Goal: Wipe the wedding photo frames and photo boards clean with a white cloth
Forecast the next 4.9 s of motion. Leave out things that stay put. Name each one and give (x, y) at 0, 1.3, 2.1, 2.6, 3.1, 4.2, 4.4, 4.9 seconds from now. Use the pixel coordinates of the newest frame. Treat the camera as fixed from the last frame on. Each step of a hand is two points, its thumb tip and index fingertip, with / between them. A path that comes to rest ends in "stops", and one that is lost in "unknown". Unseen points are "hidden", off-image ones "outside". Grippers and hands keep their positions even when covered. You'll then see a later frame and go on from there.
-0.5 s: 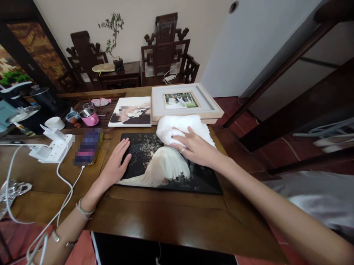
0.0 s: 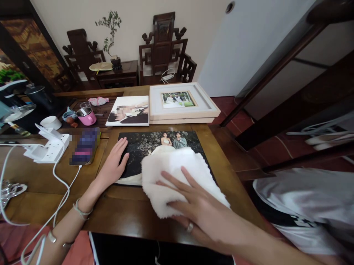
white cloth: (178, 180) (171, 132) (160, 138) (156, 180) (154, 138) (149, 149) (148, 173) (151, 136)
right hand: (176, 209)/(164, 210) (161, 146)/(156, 144) (153, 155)/(146, 154) (148, 210)/(138, 202) (140, 150)/(137, 145) (136, 168)/(130, 164) (144, 204)/(134, 201) (141, 147)/(136, 147)

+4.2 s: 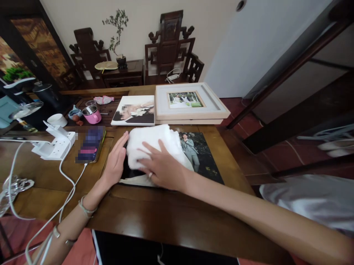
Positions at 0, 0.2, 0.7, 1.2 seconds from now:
white cloth: (155, 149) (154, 174) (158, 136) (176, 132)
left hand: (126, 149)/(131, 135) (123, 149)/(131, 137) (134, 153)/(139, 144) (134, 153)/(139, 144)
right hand: (142, 168)/(136, 163) (150, 205)/(140, 201) (147, 146)/(141, 147) (170, 142)/(165, 143)

